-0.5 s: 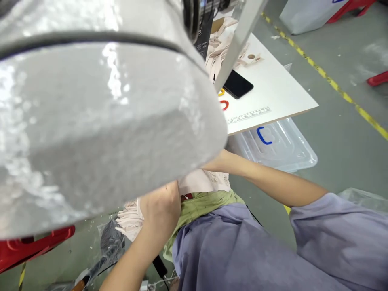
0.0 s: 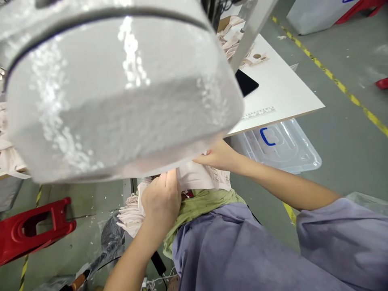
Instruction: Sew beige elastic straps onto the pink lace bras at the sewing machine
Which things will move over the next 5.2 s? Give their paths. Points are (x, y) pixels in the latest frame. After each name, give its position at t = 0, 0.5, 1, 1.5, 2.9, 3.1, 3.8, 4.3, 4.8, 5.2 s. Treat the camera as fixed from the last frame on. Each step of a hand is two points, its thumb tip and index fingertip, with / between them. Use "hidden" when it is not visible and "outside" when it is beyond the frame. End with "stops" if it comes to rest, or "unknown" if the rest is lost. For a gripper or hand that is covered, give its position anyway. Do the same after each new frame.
red and yellow scissors: (225, 99) (225, 99) (225, 99) (225, 99) (230, 167) (213, 211) (202, 204) (198, 204) (220, 185) (219, 112)
pink lace bra: (199, 175) (192, 182) (179, 208) (190, 194) (196, 197) (193, 197) (189, 199) (189, 198) (192, 194) (201, 190)
left hand: (170, 178)/(172, 168) (173, 183)/(169, 181) (153, 202)/(157, 203) (166, 194)/(171, 194) (170, 190)/(175, 190) (169, 191)/(176, 190) (171, 194)/(176, 201) (173, 192)/(177, 197) (166, 189)/(168, 186) (168, 189)/(172, 183)
right hand: (187, 155)/(177, 146) (193, 173)/(196, 174) (163, 195)/(161, 191) (175, 203)/(175, 200) (237, 173)/(235, 163) (222, 216)/(210, 198) (208, 201)/(198, 193) (202, 206)/(193, 193) (218, 186)/(212, 176) (214, 130)/(214, 122)

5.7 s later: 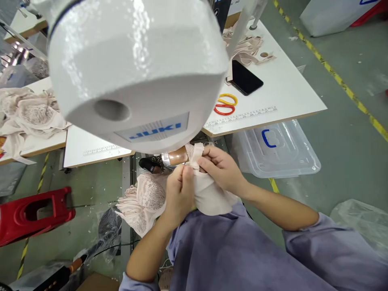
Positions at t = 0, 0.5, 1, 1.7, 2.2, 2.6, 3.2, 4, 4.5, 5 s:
pink lace bra: (207, 190) (193, 165) (192, 164) (180, 171) (183, 171) (185, 171) (199, 194) (197, 211) (219, 182) (225, 198)
left hand: (186, 167)/(187, 184) (173, 162)/(173, 155) (172, 161)/(171, 157) (161, 166)/(166, 164) (165, 165)/(169, 162) (164, 165)/(170, 162) (191, 193)/(189, 188) (181, 209)/(179, 224) (173, 161)/(164, 158) (230, 194)/(227, 202)
right hand: (195, 157)/(200, 163) (179, 136)/(179, 134) (177, 134)/(177, 133) unknown

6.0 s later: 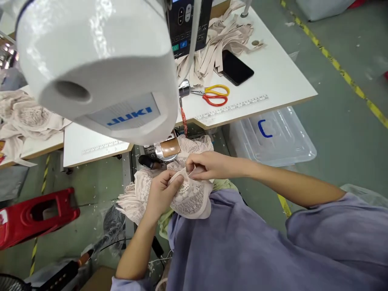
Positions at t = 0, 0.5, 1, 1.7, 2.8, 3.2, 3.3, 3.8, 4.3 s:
pink lace bra: (192, 196) (193, 194) (191, 192) (191, 180) (179, 169) (195, 180) (199, 182) (202, 184) (202, 186)
left hand: (182, 175)/(181, 180) (181, 174)/(182, 182) (177, 171)/(178, 181) (182, 177)/(179, 181) (168, 163)/(175, 156) (180, 178)/(189, 172) (183, 181)/(192, 175) (190, 175)/(182, 189) (189, 172)/(186, 183)
right hand: (193, 177)/(191, 172) (187, 167)/(192, 165) (189, 156)/(191, 161) (181, 165)/(181, 167) (181, 128)/(178, 127) (185, 160)/(180, 155) (186, 162)/(184, 161) (188, 159)/(191, 168) (189, 168)/(184, 166)

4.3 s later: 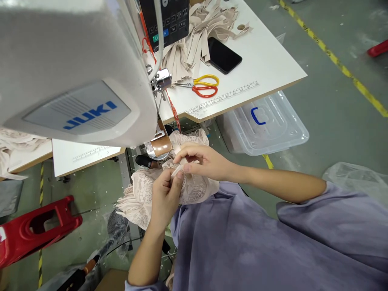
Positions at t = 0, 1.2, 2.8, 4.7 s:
pink lace bra: (195, 185) (177, 176) (170, 167) (174, 166)
left hand: (181, 171)/(180, 183) (158, 164)/(160, 157) (153, 154)/(159, 148) (154, 146)/(160, 142)
right hand: (179, 168)/(175, 165) (169, 130)/(167, 126) (152, 127)/(161, 123) (155, 123)/(158, 123)

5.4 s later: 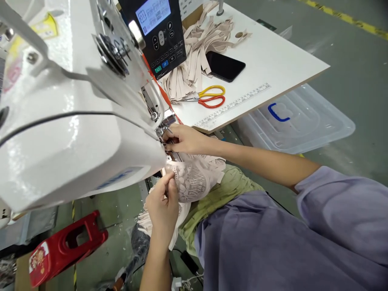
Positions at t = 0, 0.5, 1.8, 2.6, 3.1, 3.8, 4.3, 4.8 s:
pink lace bra: (190, 179) (194, 177) (191, 175) (192, 172) (186, 176) (180, 179) (181, 179) (212, 190)
left hand: (171, 181)/(173, 174) (178, 182)/(177, 171) (188, 178)/(175, 163) (186, 176)/(176, 162) (166, 182)/(153, 172) (151, 182)/(162, 180) (152, 184)/(162, 180) (182, 187)/(196, 183)
right hand: (165, 149)/(165, 147) (168, 147)/(168, 147) (167, 146)/(168, 148) (168, 145)/(169, 146) (180, 150)/(180, 146) (178, 166)/(181, 158) (177, 167)/(179, 157) (199, 188)/(198, 189)

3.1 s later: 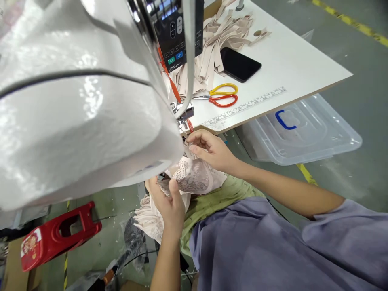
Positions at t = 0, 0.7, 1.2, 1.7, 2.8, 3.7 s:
pink lace bra: (193, 175) (186, 178) (188, 178) (222, 192) (194, 213) (196, 200)
left hand: (171, 180)/(157, 168) (155, 179)/(166, 178) (156, 181)/(166, 177) (189, 186)/(203, 184) (66, 209)/(64, 214) (192, 198)/(196, 202)
right hand: (190, 147)/(188, 143) (187, 165)/(189, 156) (185, 165)/(187, 155) (208, 190)/(206, 190) (220, 200)/(220, 202) (195, 201)/(197, 199)

